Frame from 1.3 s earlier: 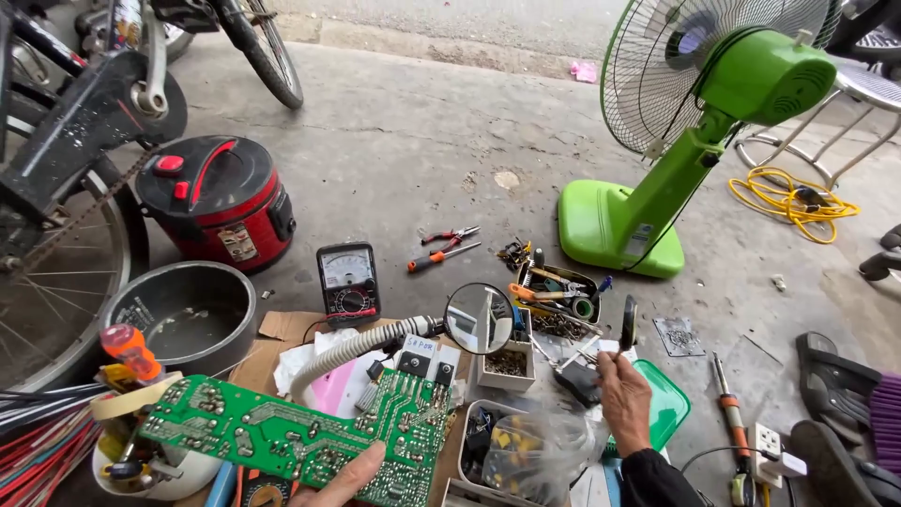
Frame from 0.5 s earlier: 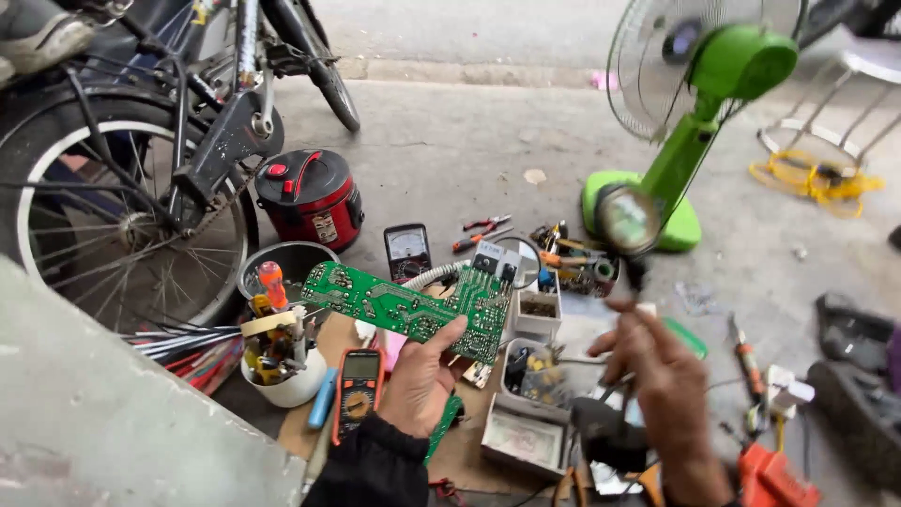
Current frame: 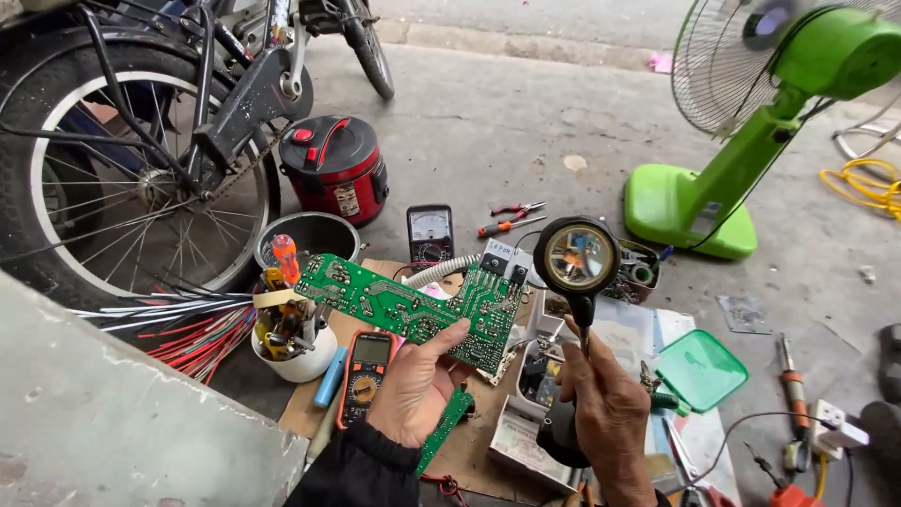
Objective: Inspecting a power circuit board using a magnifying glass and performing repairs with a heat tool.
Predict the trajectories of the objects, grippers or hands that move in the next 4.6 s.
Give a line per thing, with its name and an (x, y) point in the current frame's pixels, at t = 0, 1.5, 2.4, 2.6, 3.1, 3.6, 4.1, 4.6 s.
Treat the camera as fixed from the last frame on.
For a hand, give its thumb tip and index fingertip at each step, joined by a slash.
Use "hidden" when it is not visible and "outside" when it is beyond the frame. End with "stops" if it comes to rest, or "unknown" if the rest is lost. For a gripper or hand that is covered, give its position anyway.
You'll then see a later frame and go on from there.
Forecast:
black magnifying glass on a clip stand: (581, 303) (523, 340) (519, 343) (519, 343) (523, 340) (527, 337) stops
right hand: (569, 358)/(570, 323) (527, 389)/(526, 358) (525, 389)/(523, 360) (525, 389)/(523, 357) stops

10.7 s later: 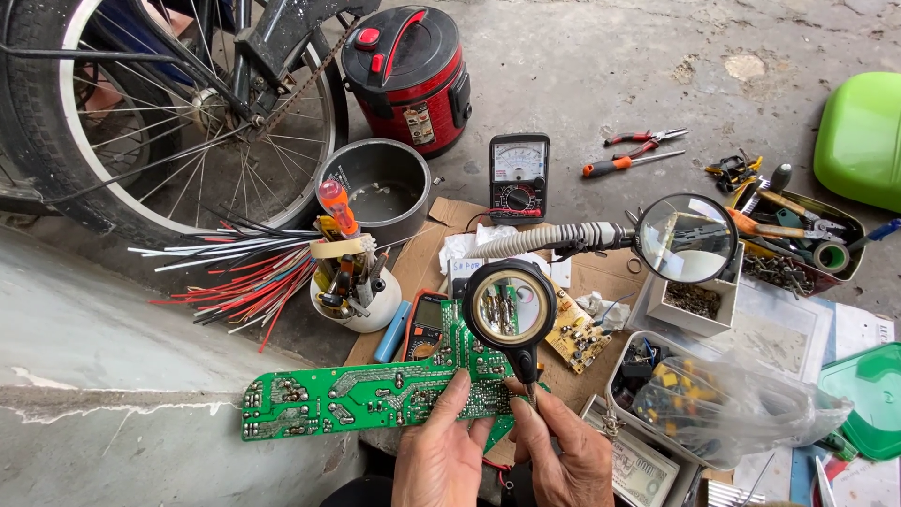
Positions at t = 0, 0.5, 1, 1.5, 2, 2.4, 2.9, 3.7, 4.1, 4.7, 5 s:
L-shaped power circuit board with heatsink: (404, 392) (406, 390) (407, 390) (409, 391) (397, 382) (405, 378) (414, 382) (499, 392) (495, 460) (533, 494) (527, 487)
black magnifying glass on a clip stand: (522, 358) (524, 357) (526, 356) (527, 356) (585, 362) outside (879, 272) (863, 421) stops
left hand: (462, 385)/(459, 358) (464, 385)/(462, 359) (466, 385)/(462, 359) (467, 384)/(465, 359) (460, 380)/(458, 344) (464, 384)/(457, 341) (452, 381)/(446, 345) (551, 428)/(552, 403) outside/(542, 466) outside/(485, 450) (503, 491)/(491, 443)
right hand: (520, 415)/(515, 388) (522, 414)/(518, 387) (523, 413)/(519, 386) (525, 413)/(520, 385) (564, 417)/(564, 396) outside (832, 288)/(828, 299) (841, 460)/(833, 423) (614, 506)/(589, 468) outside/(605, 489) outside/(598, 487)

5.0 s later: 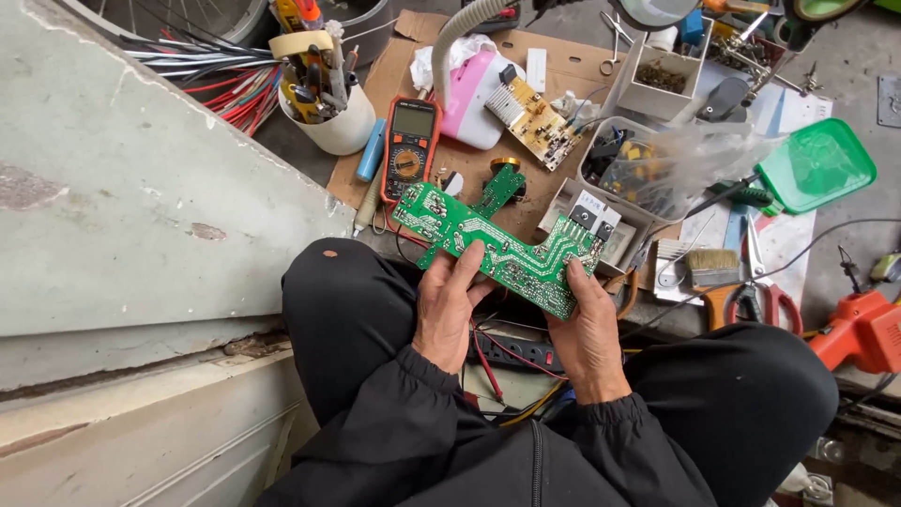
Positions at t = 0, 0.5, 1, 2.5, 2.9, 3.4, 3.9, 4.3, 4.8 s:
L-shaped power circuit board with heatsink: (504, 255) (496, 260) (494, 260) (491, 258) (497, 260) (499, 261) (499, 262) (499, 263) (530, 254)
left hand: (484, 250)/(472, 229) (483, 256)/(473, 239) (471, 253)/(462, 238) (469, 256)/(459, 238) (472, 258)/(463, 241) (473, 259)/(466, 242) (473, 260)/(464, 241) (474, 258)/(467, 245) (481, 246)/(489, 259)
right hand: (574, 263)/(562, 253) (542, 280)/(557, 254) (563, 282)/(570, 253) (555, 299)/(571, 253) (581, 279)/(576, 254) (576, 283)/(575, 262) (578, 282)/(578, 262) (579, 282)/(581, 261) (550, 293)/(572, 256)

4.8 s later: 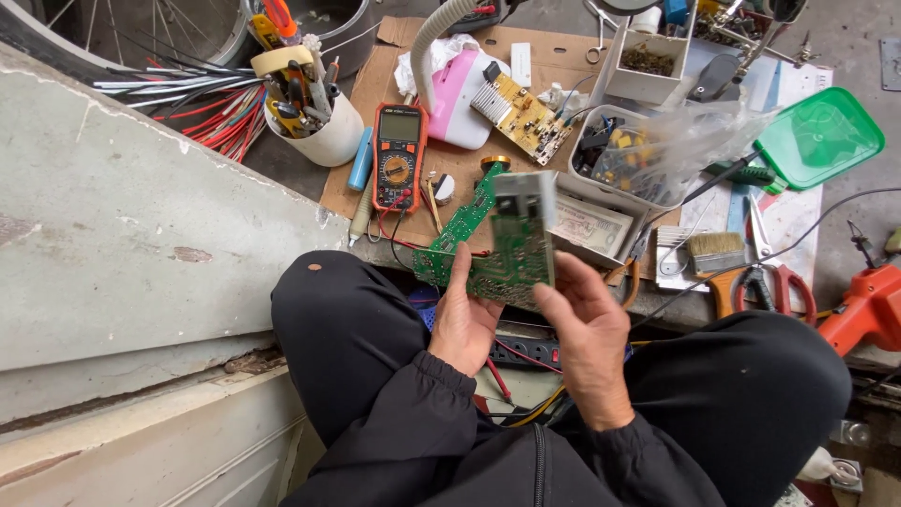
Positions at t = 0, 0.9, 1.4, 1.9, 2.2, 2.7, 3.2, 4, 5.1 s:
L-shaped power circuit board with heatsink: (515, 251) (476, 276) (512, 290) (569, 263) (564, 268) stops
left hand: (466, 247)/(479, 258) (475, 252)/(502, 257) (510, 244)/(537, 237) (486, 308)/(508, 290) (502, 316)/(513, 291) (510, 313)/(492, 279) stops
right hand: (535, 290)/(555, 250) (494, 341)/(509, 283) (542, 322)/(508, 315) (584, 305)/(568, 280) (574, 307)/(567, 297) (568, 307)/(571, 273) stops

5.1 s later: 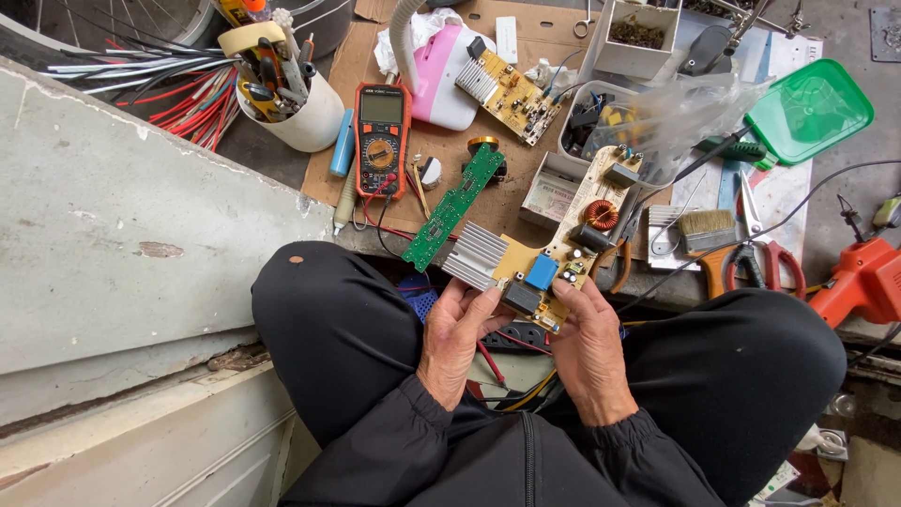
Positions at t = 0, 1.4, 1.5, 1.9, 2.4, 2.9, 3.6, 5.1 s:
L-shaped power circuit board with heatsink: (550, 249) (546, 254) (547, 255) (547, 256) (513, 245) (495, 269) (510, 282) (508, 292)
left hand: (499, 292)/(484, 259) (510, 305)/(512, 285) (509, 305)/(513, 288) (517, 308)/(512, 278) (478, 276)/(484, 256) (484, 207)/(486, 209) (496, 244)/(494, 234) unknown
right hand: (558, 287)/(561, 259) (555, 289)/(546, 274) (553, 290)/(546, 275) (553, 291)/(545, 275) (538, 291)/(518, 282) (545, 243)/(533, 241) (525, 279)/(505, 283) (523, 261)/(519, 256)

